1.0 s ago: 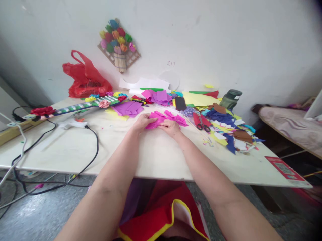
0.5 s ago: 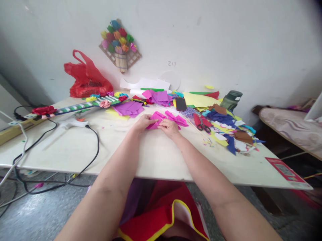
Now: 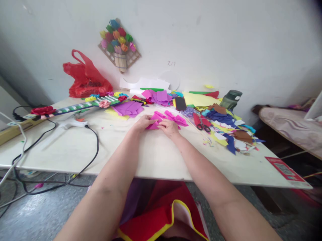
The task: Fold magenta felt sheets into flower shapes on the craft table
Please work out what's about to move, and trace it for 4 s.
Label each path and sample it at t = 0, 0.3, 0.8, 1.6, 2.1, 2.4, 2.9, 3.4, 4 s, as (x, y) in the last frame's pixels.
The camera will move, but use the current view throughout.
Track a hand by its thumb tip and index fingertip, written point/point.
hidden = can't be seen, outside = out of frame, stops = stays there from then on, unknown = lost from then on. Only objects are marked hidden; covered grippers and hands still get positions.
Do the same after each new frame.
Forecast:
right hand: (158, 125)/(157, 127) (158, 126)/(157, 126) (158, 126)/(158, 126) (169, 118)/(168, 117) (162, 126)/(163, 124) (161, 125)/(163, 125) stops

